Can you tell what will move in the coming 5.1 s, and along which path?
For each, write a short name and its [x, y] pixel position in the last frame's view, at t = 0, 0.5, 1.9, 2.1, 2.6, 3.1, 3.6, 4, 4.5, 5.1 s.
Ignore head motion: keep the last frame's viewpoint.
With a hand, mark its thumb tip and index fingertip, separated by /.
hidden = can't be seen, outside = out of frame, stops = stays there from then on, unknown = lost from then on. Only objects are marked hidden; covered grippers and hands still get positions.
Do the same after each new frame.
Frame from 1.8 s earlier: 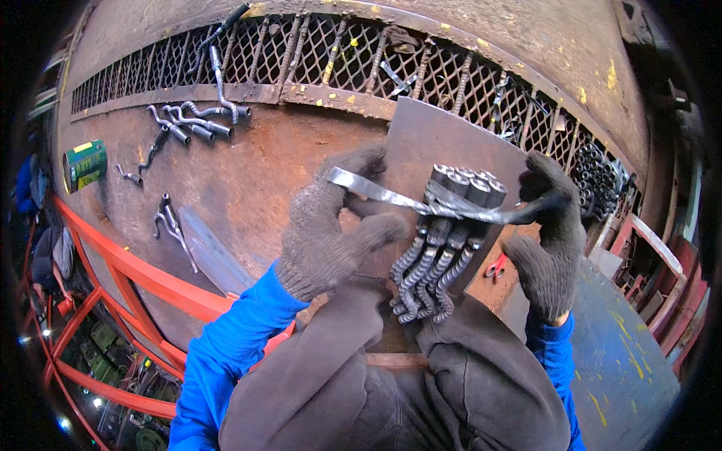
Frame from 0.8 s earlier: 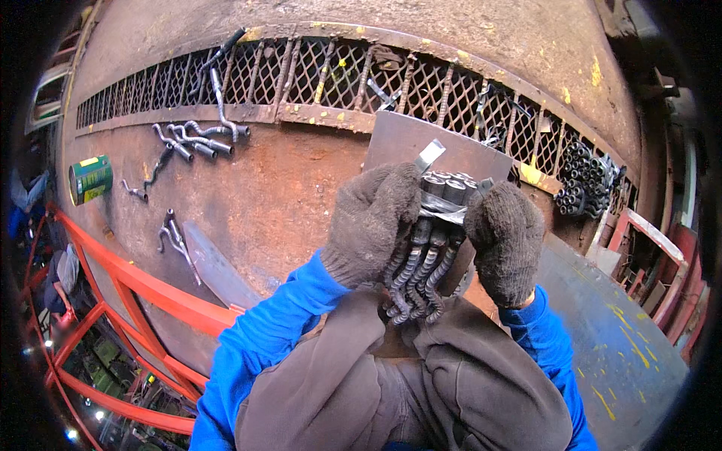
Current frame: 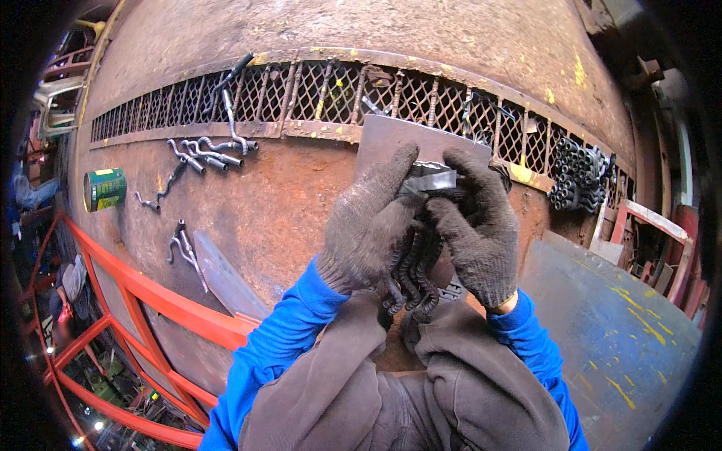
shiny gray tie strap: [432, 182] [426, 205] [410, 165] [407, 160] [406, 186] [413, 186] [408, 198] [410, 198] [405, 191] [429, 176]
long black tie strap: [504, 177] [504, 177] [504, 177] [504, 177] [504, 177] [504, 177] [504, 177] [504, 177] [504, 177] [519, 191]
left hand: [413, 206]/[410, 153] [413, 213]/[420, 156] [372, 199]/[364, 171] [378, 207]/[393, 190] [386, 217]/[396, 200] [385, 228]/[383, 221] [394, 196]/[400, 199] [379, 205]/[391, 220] [361, 194]/[372, 217] [342, 226]/[384, 207]
right hand: [439, 205]/[447, 157] [422, 210]/[421, 190] [410, 182]/[415, 175] [414, 174]/[422, 173] [426, 168]/[432, 166] [444, 156]/[446, 145] [416, 181]/[420, 177] [405, 144]/[408, 156] [390, 137]/[392, 136] [495, 190]/[505, 178]

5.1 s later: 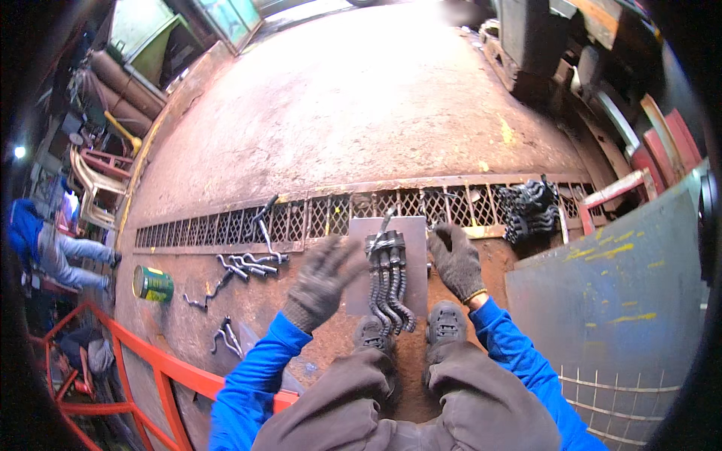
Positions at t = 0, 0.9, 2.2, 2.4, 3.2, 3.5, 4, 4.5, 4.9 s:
bundle of bent metal pipes: [389, 280] [408, 255] [407, 248] stops
shiny gray tie strap: [384, 240] [365, 253] [377, 254] stops
long black tie strap: [463, 240] [482, 245] [441, 211] [446, 223] hidden hidden hidden hidden [494, 264]
left hand: [343, 279]/[363, 262] [443, 281]/[431, 250] [409, 221]/[413, 229] [423, 241]/[432, 245] [445, 257]/[443, 257] [494, 233]/[493, 234] [491, 222]/[489, 222] [495, 230]/[490, 229] [464, 246]/[458, 248]
right hand: [433, 239]/[442, 232] [493, 239]/[490, 237] [498, 216]/[493, 210] [461, 212]/[456, 208] [455, 292]/[448, 292] [501, 283]/[498, 284] [517, 262]/[518, 263] [514, 261]/[517, 263] [510, 266]/[508, 275]

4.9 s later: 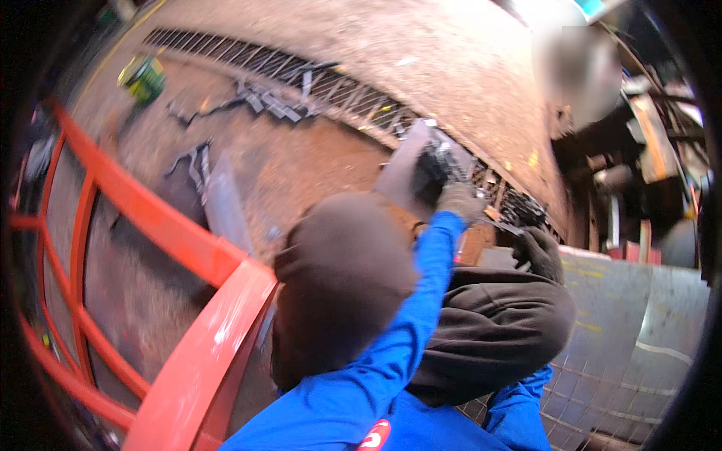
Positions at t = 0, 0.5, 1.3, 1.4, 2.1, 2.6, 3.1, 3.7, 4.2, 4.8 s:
long black tie strap: [502, 225] [499, 205] [500, 202] [501, 202] [497, 202] [495, 201] [495, 201] [487, 202] [491, 193] [492, 192]
left hand: [483, 199]/[471, 200] [483, 219]/[481, 208] [481, 208]/[473, 196] [479, 207]/[473, 195] [485, 205]/[472, 197] [479, 209]/[476, 198] [472, 199]/[468, 191] [459, 204]/[454, 206] [457, 215]/[449, 213] [461, 211]/[458, 208]
right hand: [521, 231]/[512, 238] [522, 198]/[511, 209] [521, 196]/[508, 199] [522, 197]/[508, 199] [523, 200]/[514, 194] [520, 201]/[512, 193] [521, 197]/[512, 192] [523, 182]/[514, 177] [530, 159]/[519, 154] [526, 185]/[522, 174]

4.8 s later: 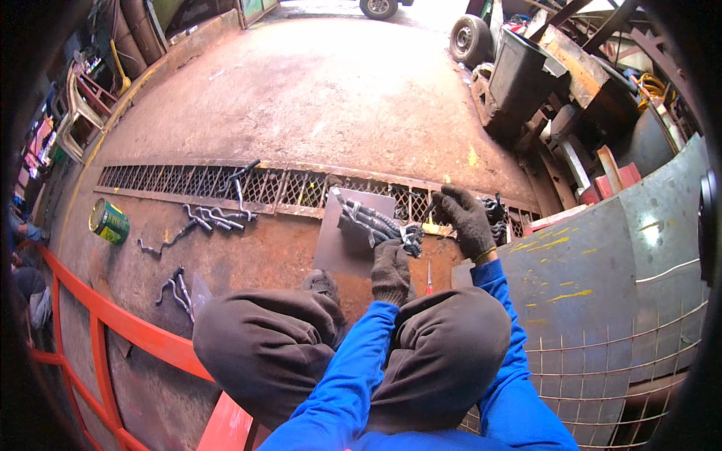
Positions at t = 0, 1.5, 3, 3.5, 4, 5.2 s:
long black tie strap: [422, 221] [413, 231] [400, 231] [394, 238] [394, 236] [399, 243]
left hand: [402, 251]/[400, 249] [412, 245]/[400, 234] [397, 240]/[393, 247] [391, 253]/[387, 250] [389, 240]/[386, 235] [395, 254]/[385, 257]
right hand: [447, 200]/[442, 190] [418, 226]/[421, 219] [398, 219]/[403, 220] [398, 219]/[402, 226] [406, 212]/[398, 214] [399, 211]/[395, 215]

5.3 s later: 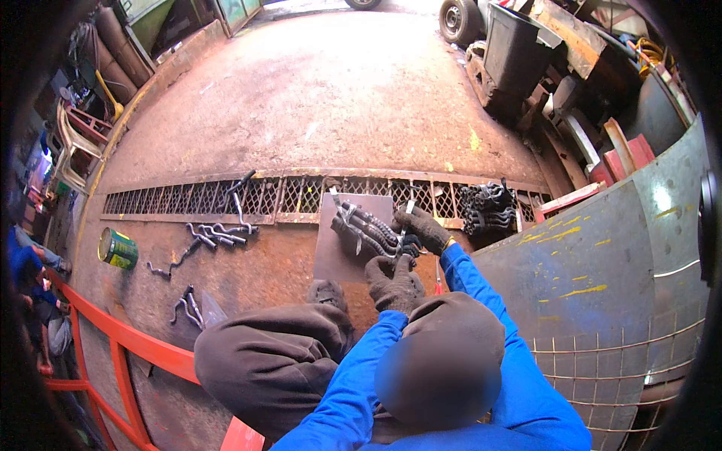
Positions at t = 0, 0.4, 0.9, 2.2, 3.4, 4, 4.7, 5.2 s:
left hand: [404, 258]/[391, 261] [403, 262]/[393, 259] [369, 264]/[366, 263] [410, 250]/[399, 254] [399, 255]/[396, 257] [398, 258]/[397, 260] [392, 254]/[392, 255] [392, 251]/[390, 252]
right hand: [401, 214]/[397, 216] [402, 234]/[394, 233] [403, 233]/[394, 233] [416, 203]/[406, 212] [398, 234]/[398, 223] [407, 207]/[395, 221] [404, 201]/[395, 213] [401, 214]/[392, 225]

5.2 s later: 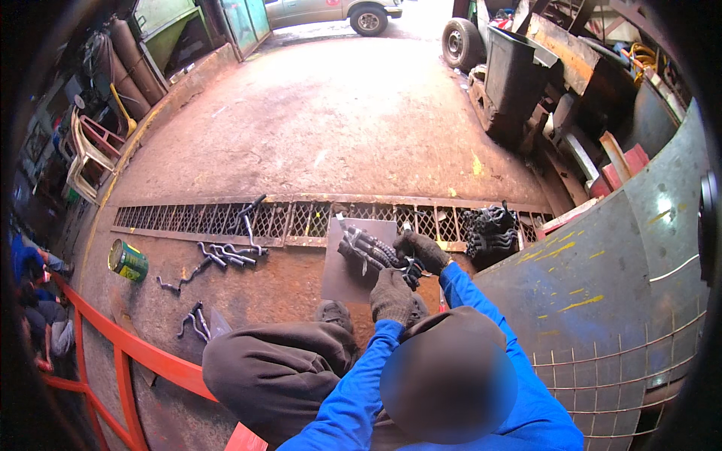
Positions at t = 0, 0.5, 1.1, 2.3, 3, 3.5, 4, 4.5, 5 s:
long black tie strap: [407, 263] [407, 262] [410, 254] [413, 255] [410, 256] [414, 250] [417, 254] [411, 249] [408, 245]
left hand: [397, 272]/[395, 273] [400, 272]/[397, 273] [397, 257]/[407, 257] [396, 257]/[402, 256] [406, 271]/[409, 275] [396, 248]/[403, 256] [407, 256]/[406, 263] [402, 249]/[403, 256] [406, 253]/[404, 257]
right hand: [406, 237]/[398, 247] [401, 239]/[397, 250] [419, 217]/[408, 226] [425, 208]/[416, 217] [406, 205]/[403, 216] [407, 199]/[410, 206] [404, 204]/[410, 214] [419, 192]/[417, 210] [399, 210]/[400, 191]

